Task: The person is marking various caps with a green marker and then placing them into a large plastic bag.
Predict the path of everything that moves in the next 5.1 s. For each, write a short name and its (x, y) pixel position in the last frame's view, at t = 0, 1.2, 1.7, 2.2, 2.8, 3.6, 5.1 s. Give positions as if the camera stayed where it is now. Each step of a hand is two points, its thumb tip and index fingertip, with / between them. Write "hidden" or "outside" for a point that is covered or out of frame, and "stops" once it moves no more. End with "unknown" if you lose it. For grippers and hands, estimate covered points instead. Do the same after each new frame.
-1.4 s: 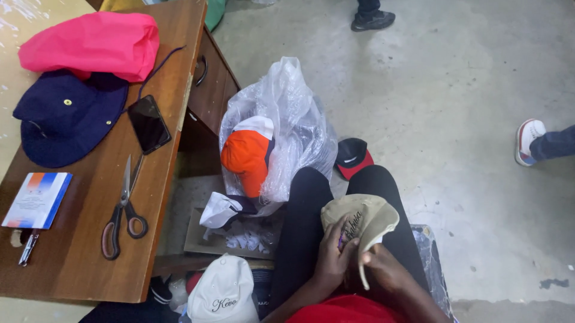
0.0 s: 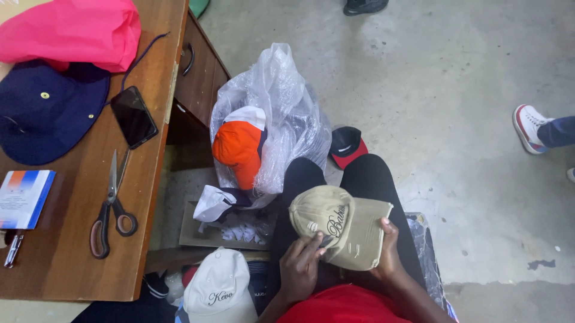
purple thread snips: (322, 243) (311, 238) (307, 231) (310, 233) (319, 236) (318, 235) (333, 263)
left hand: (321, 248)/(321, 233) (318, 246)/(322, 233) (313, 237)/(316, 225) (320, 240)/(323, 228) (321, 241)/(323, 229) (320, 238)/(320, 228) (328, 262)/(355, 234)
right hand: (385, 218)/(359, 213) (391, 233)/(344, 231) (351, 249)/(360, 214) (368, 244)/(357, 234) (364, 243)/(351, 234) (365, 258)/(361, 246) (376, 234)/(356, 220)

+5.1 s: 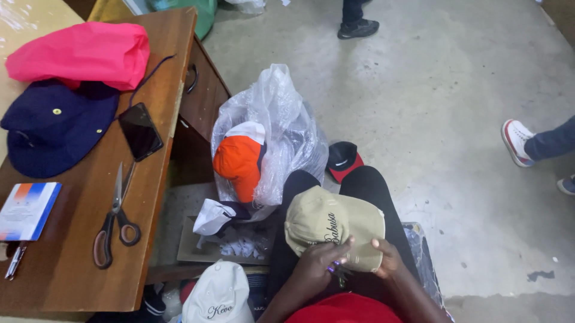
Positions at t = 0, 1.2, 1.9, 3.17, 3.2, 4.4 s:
beige embroidered cap: (333, 228) (340, 210) (323, 245) (319, 236) (319, 235) (315, 232)
white embroidery backing sheet: hidden (340, 218) (338, 241) (313, 231) stops
left hand: (327, 267)/(353, 239) (333, 244)/(323, 217) (301, 229)/(305, 220) (307, 224)/(312, 217) (305, 225)/(311, 221) (318, 235)/(305, 232)
right hand: (373, 241)/(354, 229) (314, 282)/(323, 222) (332, 231)/(330, 219) (321, 219)/(321, 223) (321, 219)/(322, 224) (316, 237)/(311, 224)

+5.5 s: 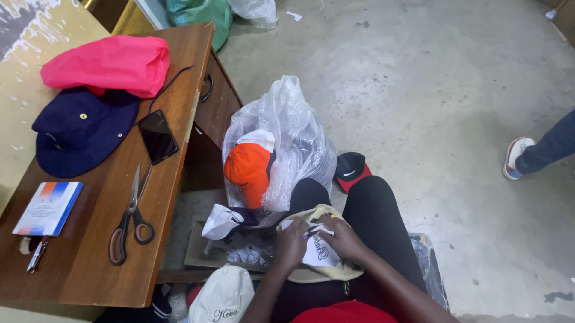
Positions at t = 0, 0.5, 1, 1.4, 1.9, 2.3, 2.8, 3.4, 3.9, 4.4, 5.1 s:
beige embroidered cap: (320, 244) (321, 243) (324, 228) (321, 229) (323, 234) (324, 233) (323, 236) (321, 235) (324, 239) (319, 227) (324, 225)
purple thread snips: (312, 232) (309, 238) (311, 237) (312, 235) (314, 233) (312, 219) hidden hidden hidden hidden hidden
white embroidery backing sheet: (318, 246) (318, 242) (330, 244) (314, 243) (323, 241) (327, 237) (327, 241) (327, 243) (326, 242) (339, 257) (331, 239)
left hand: (302, 233)/(307, 232) (314, 233)/(313, 235) (333, 287)/(326, 293) (296, 261)/(292, 263) (301, 233)/(319, 214) (315, 221)/(318, 214) (319, 226)/(325, 222) (326, 232)/(325, 218) (321, 230)/(320, 219) (327, 258)/(332, 257) (315, 234)/(325, 219)
right hand: (317, 230)/(313, 227) (317, 227)/(317, 229) (337, 207)/(337, 211) (329, 212)/(330, 218) (323, 220)/(319, 212) (322, 221)/(329, 218) (322, 222)/(324, 219) (325, 223)/(324, 222) (326, 222)/(323, 220) (333, 214)/(331, 213) (334, 208)/(337, 214)

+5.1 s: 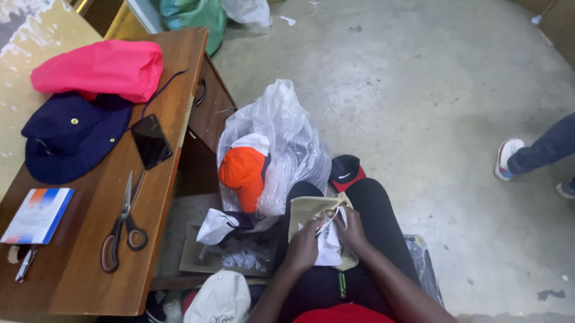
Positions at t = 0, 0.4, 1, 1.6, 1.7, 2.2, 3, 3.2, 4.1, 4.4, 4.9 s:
beige embroidered cap: (322, 229) (320, 231) (329, 197) (320, 216) (329, 225) (315, 244) (321, 247) (319, 243) (319, 250) stops
white embroidery backing sheet: (329, 242) (328, 251) (333, 263) (310, 237) (304, 243) (300, 247) (313, 249) (311, 249) (312, 260) (324, 241) (306, 258)
left hand: (312, 238)/(322, 222) (323, 241)/(324, 246) (336, 241)/(342, 240) (305, 221)/(294, 232) (303, 225)/(304, 217) (307, 239)/(309, 236) (306, 243)/(307, 229) (304, 243)/(310, 229) (314, 242)/(315, 236) (314, 247)/(317, 253) (307, 264)/(311, 262)
right hand: (331, 211)/(334, 218) (330, 212)/(331, 209) (348, 198)/(342, 196) (299, 261)/(306, 260) (307, 265)/(309, 268) (312, 232)/(312, 220) (323, 222)/(335, 217) (321, 225)/(316, 203) (318, 235)/(315, 234) (318, 224)/(314, 224) (314, 217)/(311, 227)

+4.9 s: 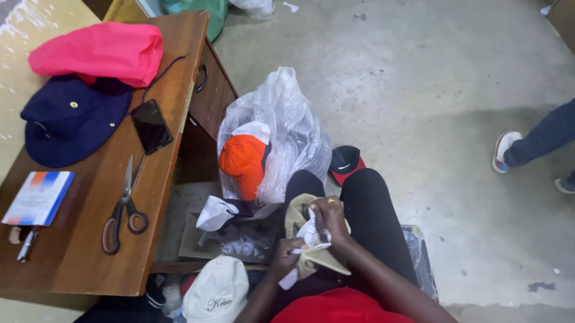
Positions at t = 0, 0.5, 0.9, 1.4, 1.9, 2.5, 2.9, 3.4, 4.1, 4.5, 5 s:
beige embroidered cap: (313, 237) (301, 219) (305, 228) (306, 227) (304, 225) (303, 224) (303, 224) (303, 224) (303, 224) (305, 224) (300, 223)
white embroidery backing sheet: (304, 244) (279, 251) (314, 246) (313, 241) (307, 235) (303, 214) (319, 216) (317, 218) (330, 217) (341, 201) (341, 236)
left hand: (304, 250)/(309, 248) (273, 234)/(280, 228) (311, 224)/(309, 221) (306, 223)/(304, 220) (295, 216)/(299, 217) (298, 212)/(301, 200) (311, 225)/(314, 210) (314, 220)/(317, 208) (315, 232)/(325, 199) (311, 233)/(319, 220) (328, 231)/(332, 228)
right hand: (312, 204)/(310, 214) (315, 201)/(310, 200) (313, 211)/(318, 221) (321, 205)/(318, 203) (318, 214)/(309, 213) (305, 211)/(302, 206) (328, 205)/(331, 198) (320, 202)/(325, 207) (334, 193)/(329, 202) (333, 195)/(336, 192) (353, 186)/(339, 203)

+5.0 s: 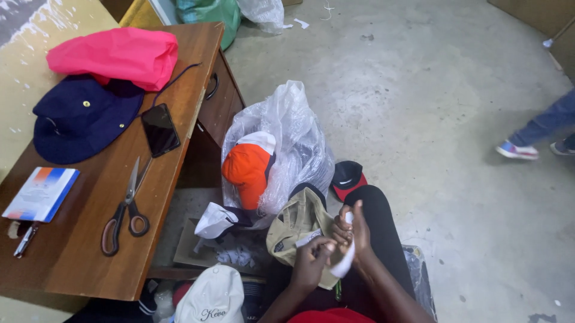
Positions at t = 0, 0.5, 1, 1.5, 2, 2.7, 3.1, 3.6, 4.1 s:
white embroidery backing sheet: (345, 251) (337, 243) (325, 226) (320, 232) (298, 235) (231, 159) (221, 226) (228, 244) (228, 244)
left hand: (332, 245)/(336, 243) (330, 245)/(322, 220) (314, 227)/(313, 221) (314, 244)/(317, 230) (308, 238)/(310, 229) (259, 212)/(256, 205) (249, 236)/(249, 240) (246, 242)/(248, 245) (302, 237)/(298, 235)
right hand: (359, 202)/(344, 218) (347, 211)/(307, 215) (325, 234)/(313, 222) (319, 239)/(317, 236) (314, 243)/(311, 236) (301, 230)/(297, 221) (312, 225)/(310, 223) (317, 226)/(314, 225) (316, 226)/(317, 230)

